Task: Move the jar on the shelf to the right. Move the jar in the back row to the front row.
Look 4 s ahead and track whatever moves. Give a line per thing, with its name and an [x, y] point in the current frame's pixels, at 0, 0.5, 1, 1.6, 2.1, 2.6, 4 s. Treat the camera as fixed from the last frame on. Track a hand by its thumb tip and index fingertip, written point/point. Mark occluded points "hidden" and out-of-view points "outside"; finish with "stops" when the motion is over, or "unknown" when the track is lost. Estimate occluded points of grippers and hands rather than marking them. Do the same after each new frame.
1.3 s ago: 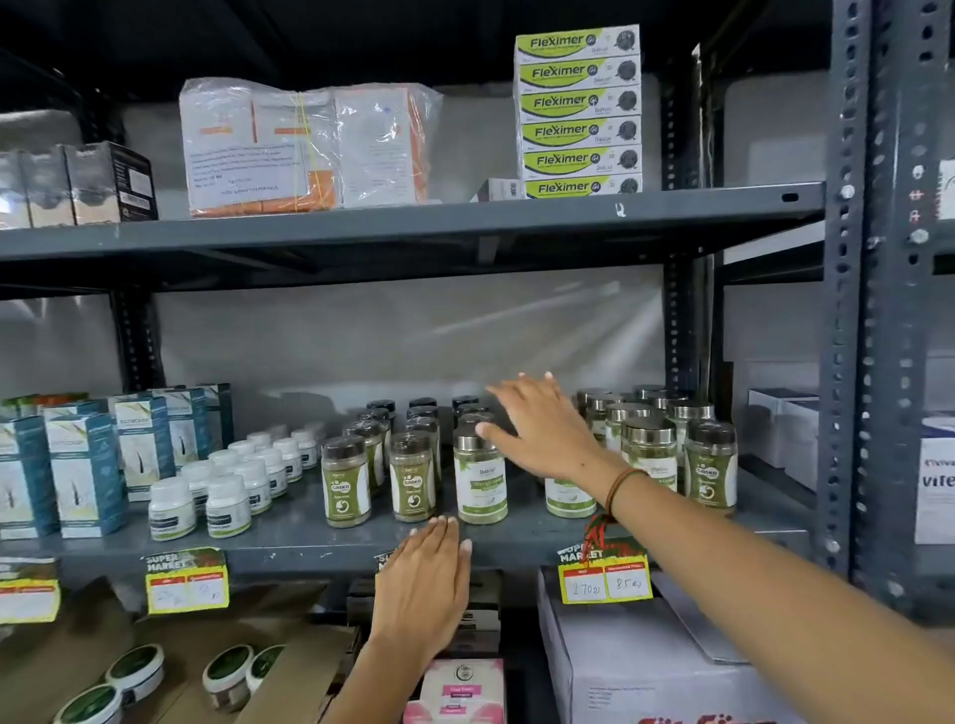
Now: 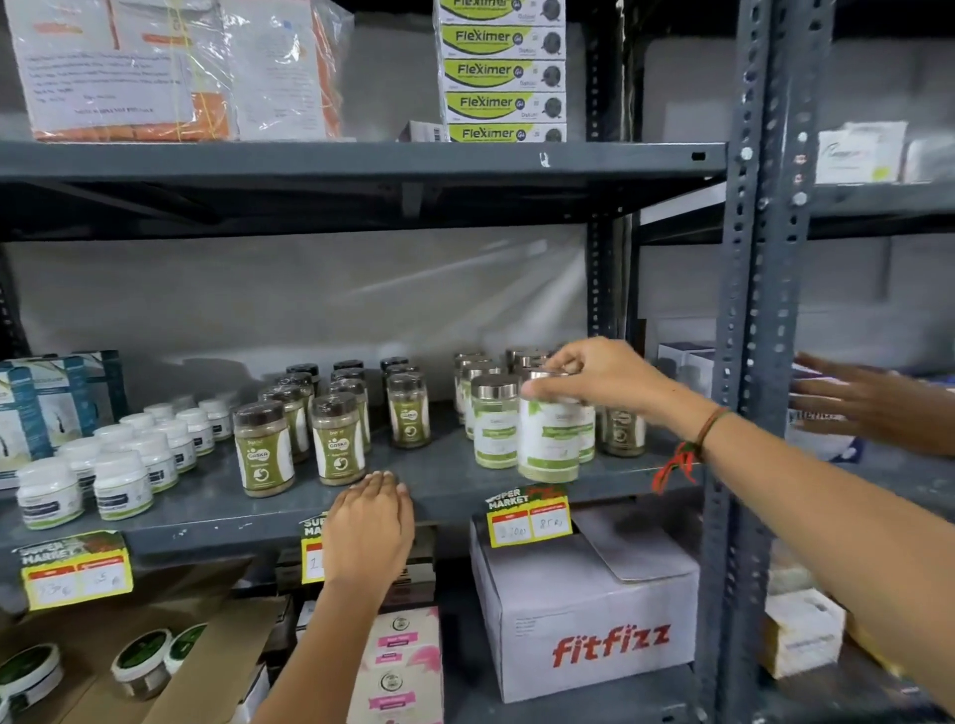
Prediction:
silver-lidded jar with white and green label: [549, 430] [680, 413] [674, 416] stops
dark-lidded jar with olive green label: [624, 427] [624, 427] [624, 427] [622, 412] [617, 382] [467, 319] [413, 428]
right hand: [523, 387]/[540, 376] [639, 386]/[694, 386] [634, 383]/[690, 390] [603, 398]/[602, 352] [601, 380]/[597, 348] [464, 321]/[458, 278] [496, 344]/[494, 327]

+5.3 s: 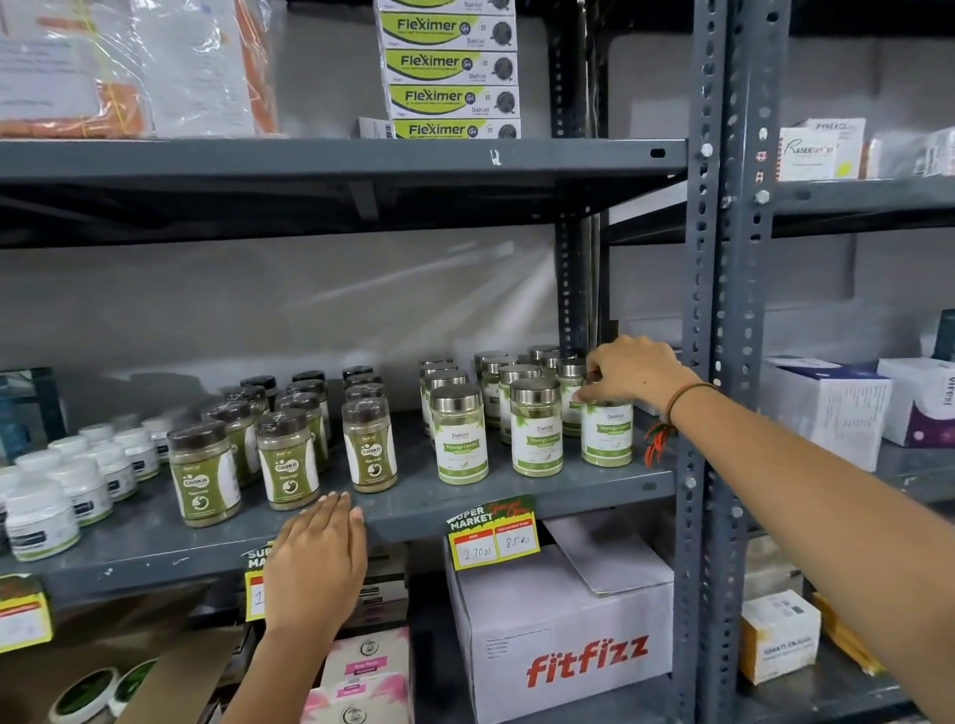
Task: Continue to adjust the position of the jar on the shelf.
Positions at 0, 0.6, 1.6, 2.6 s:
right hand: [573, 396]/[600, 379] [522, 372]/[538, 354] [404, 381]/[415, 343] [352, 449]/[355, 394]

